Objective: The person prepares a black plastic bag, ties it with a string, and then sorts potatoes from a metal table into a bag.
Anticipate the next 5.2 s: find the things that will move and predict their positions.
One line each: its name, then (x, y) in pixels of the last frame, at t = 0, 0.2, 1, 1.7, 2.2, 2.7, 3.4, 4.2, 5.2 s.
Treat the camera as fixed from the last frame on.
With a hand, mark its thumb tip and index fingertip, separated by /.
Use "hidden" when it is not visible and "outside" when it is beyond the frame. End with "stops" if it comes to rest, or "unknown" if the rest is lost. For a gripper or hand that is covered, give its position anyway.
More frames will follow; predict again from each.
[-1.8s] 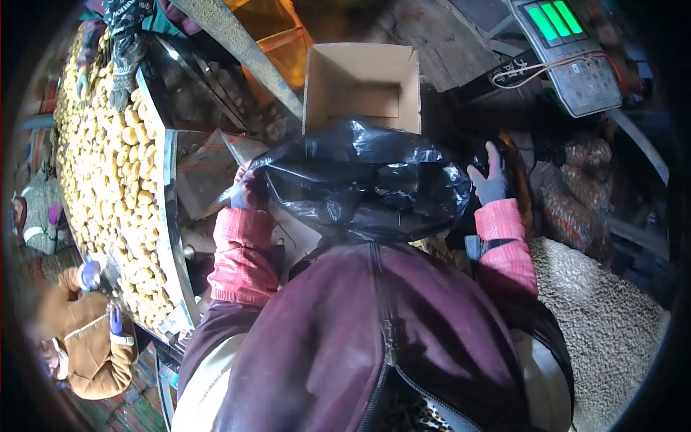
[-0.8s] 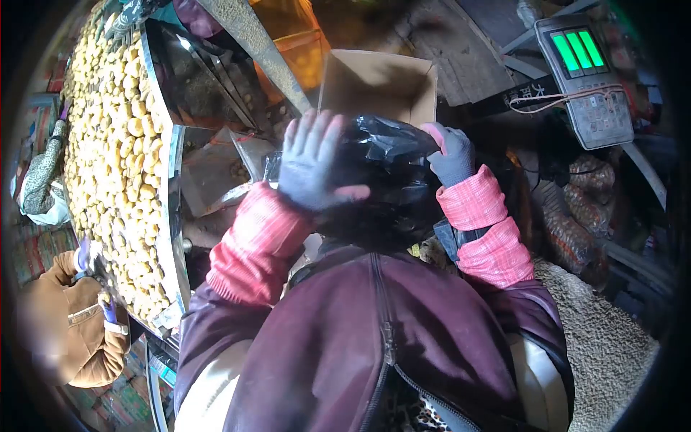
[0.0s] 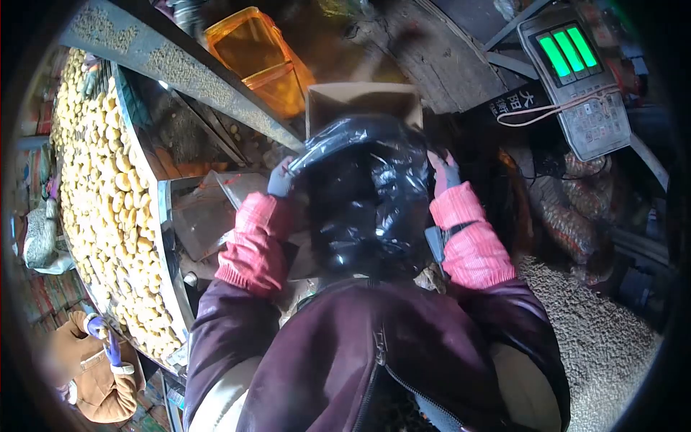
black plastic bag: (365, 194) (382, 207) (378, 187) (378, 186) (372, 187) (371, 191) (361, 163) (380, 165) (382, 174)
left hand: (299, 169)/(299, 164) (308, 188)/(307, 183) (313, 138)/(313, 136) (320, 190)/(320, 187) (301, 206)/(310, 201) (299, 223)/(308, 225) (284, 209)/(297, 206) (322, 214)/(331, 218) (274, 208)/(276, 208)
right hand: (429, 155)/(437, 144) (445, 173)/(446, 161) (437, 128)/(438, 124) (448, 218)/(448, 214) (437, 260)/(437, 258) (434, 259)/(434, 251) (433, 232)/(429, 230) (427, 217)/(422, 210) (503, 111)/(503, 110)

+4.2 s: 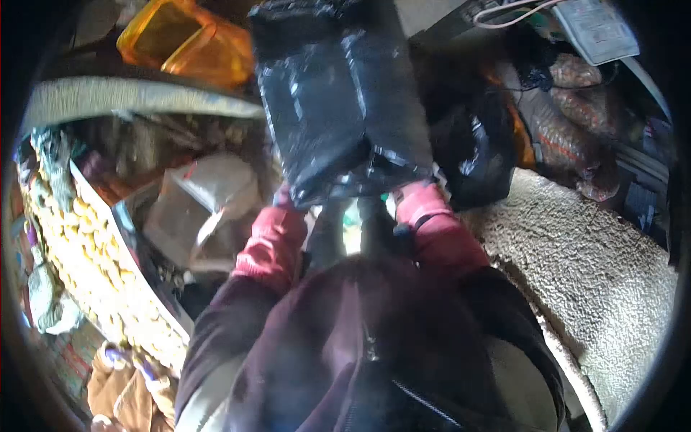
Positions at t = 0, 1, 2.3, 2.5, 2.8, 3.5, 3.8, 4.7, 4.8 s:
loop of pinkish string: (516, 11) (545, 1) (324, 86) (333, 78) (343, 96) (335, 102) (327, 77) (281, 155) (275, 156)
left hand: (294, 176)/(307, 178) (243, 185)/(245, 184) (234, 135)/(240, 123) (259, 107)/(248, 108) (282, 120)/(274, 127) (220, 62)/(226, 60) (258, 83)/(257, 78) (290, 193)/(290, 182) (289, 190)/(289, 178)
right hand: (415, 151)/(408, 144) (483, 6)/(483, 6) (411, 29)/(412, 33) (400, 53)/(419, 42) (399, 77)/(411, 79) (374, 1)/(378, 4) (366, 1)/(367, 3) (408, 183)/(405, 181) (404, 181)/(401, 178)

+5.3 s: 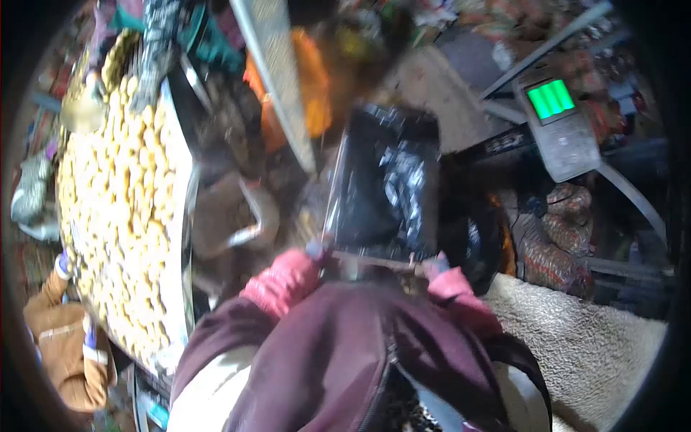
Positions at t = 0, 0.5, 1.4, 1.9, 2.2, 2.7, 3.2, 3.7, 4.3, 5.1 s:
loop of pinkish string: (367, 259) (327, 188) (322, 204) (322, 204) (322, 204) hidden hidden hidden hidden hidden
white paper slip: hidden hidden hidden (143, 229) (143, 229) (143, 229) (140, 222) (142, 203) hidden hidden
left hand: (333, 239)/(334, 226) (338, 240)/(334, 228) (300, 329)/(300, 327) (202, 356)/(188, 349) (187, 343)/(177, 339) (188, 342)/(183, 340) (183, 339)/(174, 336) (182, 339)/(174, 335) (182, 342)/(175, 338) (142, 336)/(147, 323)
right hand: (423, 259)/(422, 253) (437, 264)/(434, 254) (376, 277)/(375, 275) (125, 379)/(91, 372) unknown

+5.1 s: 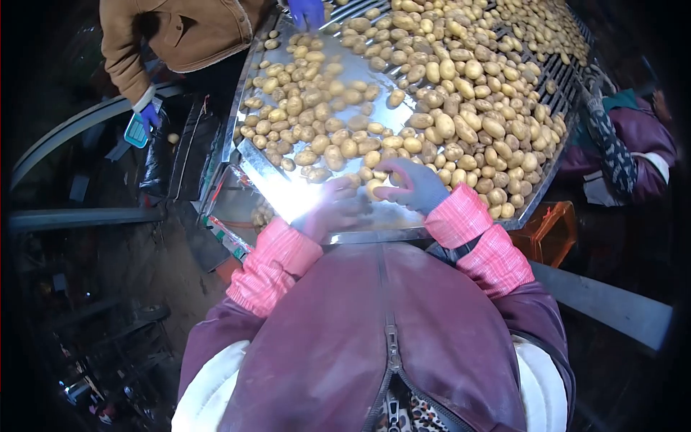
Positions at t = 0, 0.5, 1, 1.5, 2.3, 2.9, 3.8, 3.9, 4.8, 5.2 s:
handful of potatoes: hidden (333, 214) (340, 196) (342, 177) (344, 191) (359, 198) (329, 200) (330, 201) (331, 204) (332, 207)
left hand: (339, 183)/(354, 184) (338, 191)/(347, 182) (339, 171)/(358, 175) (316, 149)/(354, 151) (353, 173)/(367, 164) (351, 171)/(373, 177) (309, 175)/(339, 178) (311, 174)/(341, 179) (314, 173)/(348, 175) (316, 174)/(353, 178)
right hand: (383, 191)/(384, 169) (384, 176)/(384, 156) (421, 131)/(418, 112) (401, 119)/(396, 95) (418, 131)/(410, 112) (382, 129)/(376, 111) (409, 156)/(403, 139) (398, 151)/(399, 139) (437, 193)/(446, 174) (419, 175)/(420, 172)

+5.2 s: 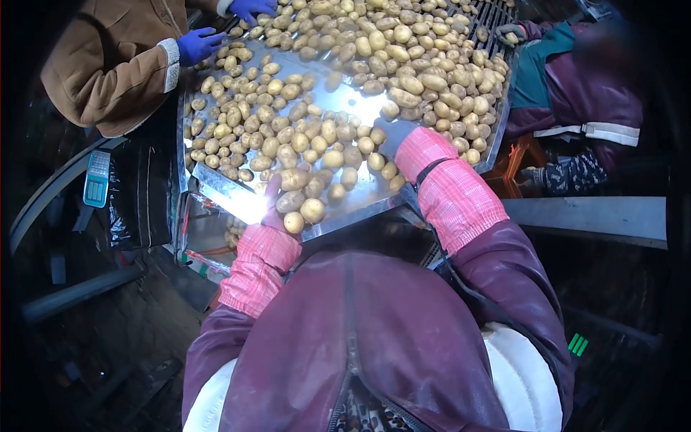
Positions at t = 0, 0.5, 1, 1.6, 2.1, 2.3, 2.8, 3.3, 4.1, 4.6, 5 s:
square metal bar: (229, 194) (229, 194) (229, 194) (229, 194) (229, 194) (229, 194) (229, 194) (229, 194) (239, 197) (254, 205) (275, 206)
handful of potatoes: (299, 200) (385, 213) (515, 288) hidden hidden hidden hidden hidden hidden hidden hidden
left hand: (274, 172)/(312, 166) (372, 174)/(399, 185) (533, 270)/(526, 286) (483, 244)/(483, 238) (278, 231)/(275, 205) (270, 236)/(281, 208) (272, 222)/(280, 204) (272, 223)/(280, 202) (271, 220)/(278, 200) (260, 226)/(264, 197) (269, 225)/(272, 180)
right hand: (375, 145)/(376, 142) (411, 221)/(406, 192) (520, 292)/(519, 281) (501, 264)/(497, 261) (404, 201)/(398, 183) (354, 186)/(342, 174) (283, 166)/(274, 157) (439, 165)/(430, 153) (347, 174)/(337, 138) (384, 169)/(378, 125) (383, 187)/(373, 166)

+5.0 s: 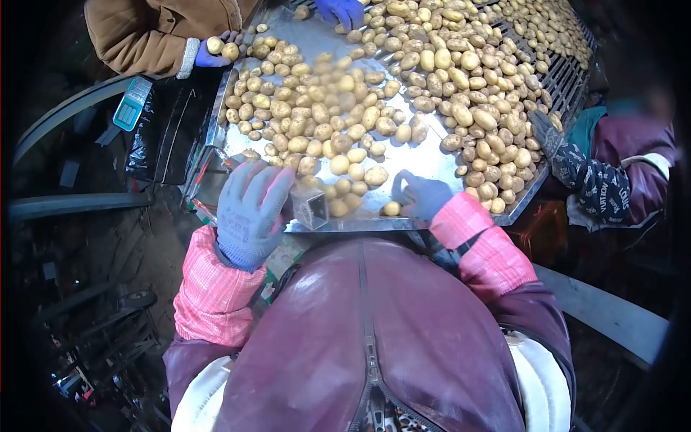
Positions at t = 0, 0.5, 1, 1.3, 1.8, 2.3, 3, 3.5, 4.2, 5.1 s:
square metal bar: (286, 192) (403, 146) (413, 163) (356, 215) (359, 209) (368, 212) stops
large oblong potato: hidden hidden hidden hidden hidden hidden (418, 108) (421, 142) (504, 224) (471, 255)
left hand: (273, 209)/(289, 169) (427, 209)/(449, 201) (367, 216)/(371, 197) (321, 203)/(321, 195) (353, 163)/(353, 135) (309, 198)/(305, 187) (307, 192)/(311, 183) (376, 151)/(390, 149) (404, 172)/(413, 177) (411, 171)/(416, 179)
right hand: (400, 206)/(397, 182) (412, 148)/(397, 158) (438, 183)/(442, 172) (401, 199)/(397, 194) (377, 207)/(375, 196) (396, 184)/(386, 173) (405, 121)/(422, 115) (435, 125)/(416, 115) (522, 208)/(503, 204) (482, 243)/(472, 244)

